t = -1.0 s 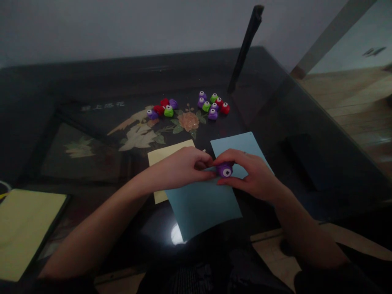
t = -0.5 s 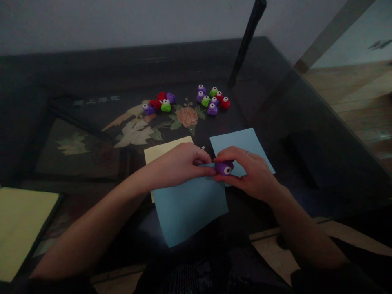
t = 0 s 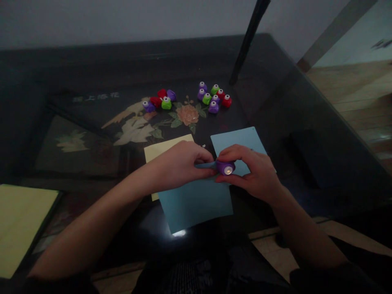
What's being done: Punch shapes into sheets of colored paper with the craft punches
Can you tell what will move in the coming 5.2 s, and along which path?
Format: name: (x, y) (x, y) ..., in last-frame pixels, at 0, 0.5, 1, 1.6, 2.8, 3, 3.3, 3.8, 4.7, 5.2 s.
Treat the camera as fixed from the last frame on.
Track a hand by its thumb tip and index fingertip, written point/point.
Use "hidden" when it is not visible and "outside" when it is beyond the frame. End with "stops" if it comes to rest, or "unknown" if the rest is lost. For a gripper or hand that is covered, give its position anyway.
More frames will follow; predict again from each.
purple one-eyed craft punch: (226, 168) (223, 160) (239, 142) (244, 142) (258, 100) stops
light blue paper sheet: (195, 198) (199, 202) (198, 198) (203, 197) (227, 167) (231, 168) (230, 168) (229, 166) (231, 164) (236, 161)
left hand: (216, 173)/(210, 177) (215, 175)/(206, 177) (217, 172)/(214, 172) (221, 169)/(226, 161) (236, 145)/(249, 137) (238, 174)/(242, 157) (235, 188)/(241, 160) (237, 187)/(243, 159) (243, 183)/(247, 156) (219, 156)/(214, 140)
right hand: (214, 183)/(220, 165) (214, 167)/(220, 156) (243, 134)/(235, 138) (249, 150)/(246, 137) (258, 96)/(262, 92) (257, 98)/(260, 94) (258, 106)/(260, 96) (267, 139)/(261, 134) (280, 135)/(274, 132) (264, 143)/(260, 142)

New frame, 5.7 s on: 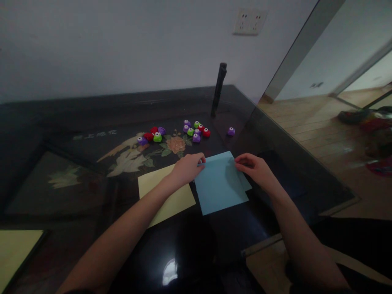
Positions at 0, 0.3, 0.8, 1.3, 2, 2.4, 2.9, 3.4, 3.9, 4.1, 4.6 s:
light blue paper sheet: (219, 182) (222, 173) (225, 173) (224, 175) stops
yellow paper sheet: (165, 194) (165, 194) (165, 194) (165, 194) (165, 194) (159, 194) (160, 192) (154, 188) (150, 192) stops
green one-eyed craft punch: (157, 137) (157, 137) (157, 137) (157, 137) (157, 137) (157, 137) (160, 143) (166, 146) (201, 140) (209, 136) (231, 126)
left hand: (202, 166)/(204, 164) (201, 159)/(203, 156) (194, 169)/(196, 168) (147, 180)/(152, 175) (150, 185)/(149, 172) (147, 186)/(148, 175) (144, 186)/(145, 173) (139, 182)/(139, 176) (141, 174)/(144, 173) stops
right hand: (234, 165)/(235, 162) (236, 167)/(238, 164) (240, 167)/(242, 163) (238, 169)/(239, 166) (217, 167)/(218, 167) (163, 138)/(158, 135) (163, 147)/(157, 141) (165, 150)/(162, 144) (195, 142)/(196, 140) (203, 136)/(206, 136) (228, 119)/(232, 125)

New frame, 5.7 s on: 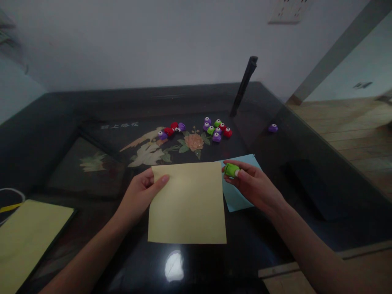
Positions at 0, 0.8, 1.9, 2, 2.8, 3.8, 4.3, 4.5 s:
yellow paper sheet: (187, 201) (188, 205) (187, 206) (187, 207) stops
green one-eyed craft punch: (232, 171) (229, 175) (224, 179) (224, 179) (223, 180) stops
left hand: (171, 177)/(169, 178) (175, 181)/(163, 189) (178, 185)/(175, 186) stops
right hand: (234, 170)/(226, 162) (231, 172)/(223, 170) (221, 182)/(218, 175) (221, 182)/(217, 174) (218, 184)/(216, 178) stops

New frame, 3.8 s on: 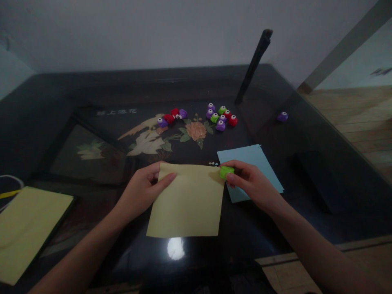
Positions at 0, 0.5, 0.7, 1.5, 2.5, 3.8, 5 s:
yellow paper sheet: (187, 198) (187, 199) (187, 200) (186, 198) (188, 200) (186, 198) (171, 181)
green one-eyed craft punch: (227, 172) (226, 173) (227, 173) (226, 173) (227, 173) (219, 169) (231, 165)
left hand: (177, 175)/(176, 178) (178, 175)/(176, 177) (178, 176)/(175, 177) (178, 175)/(175, 177) (178, 176)/(175, 178) (174, 174)/(173, 175) (163, 163)/(161, 162)
right hand: (222, 176)/(219, 170) (221, 175)/(218, 171) (221, 175)/(219, 171) (222, 176)/(219, 171) (222, 173)/(219, 171) (219, 167)/(214, 166) (233, 155)/(215, 164)

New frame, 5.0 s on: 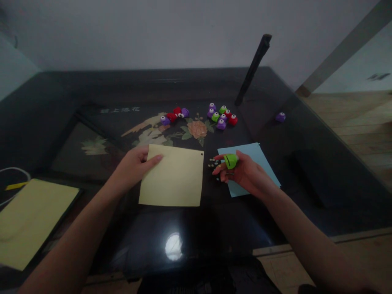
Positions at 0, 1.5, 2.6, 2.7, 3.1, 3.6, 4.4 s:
yellow paper sheet: (173, 175) (170, 202) (163, 201) (165, 202) (165, 203) (168, 204) (186, 172)
green one-eyed craft punch: (231, 161) (238, 161) (232, 124) (232, 124) stops
left hand: (166, 158)/(164, 158) (193, 170)/(199, 163) (165, 183)/(172, 168) (165, 183)/(172, 170) (165, 181)/(169, 175) (165, 174)/(167, 179) (166, 150)/(168, 145)
right hand: (233, 151)/(216, 159) (240, 153)/(228, 160) (230, 127)/(231, 124) (229, 127)/(230, 124) (229, 127)/(230, 124) (228, 125)/(228, 121) (208, 158)/(207, 155)

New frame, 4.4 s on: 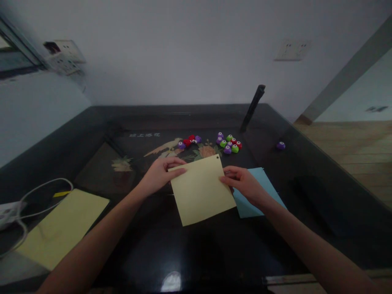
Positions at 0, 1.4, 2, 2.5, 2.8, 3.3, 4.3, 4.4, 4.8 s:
yellow paper sheet: (201, 189) (265, 188) (256, 191) stops
left hand: (186, 170)/(186, 166) (220, 207)/(226, 208) (240, 210)/(243, 210) (244, 214)/(248, 212) (245, 215)/(249, 213) (243, 214)/(247, 212) stops
right hand: (219, 178)/(217, 176) (275, 179)/(274, 177) (269, 180)/(271, 174) (270, 179)/(269, 178) (270, 179)/(267, 179) (271, 177)/(267, 176) (255, 167)/(252, 165) (256, 167)/(252, 164) (257, 170)/(253, 168)

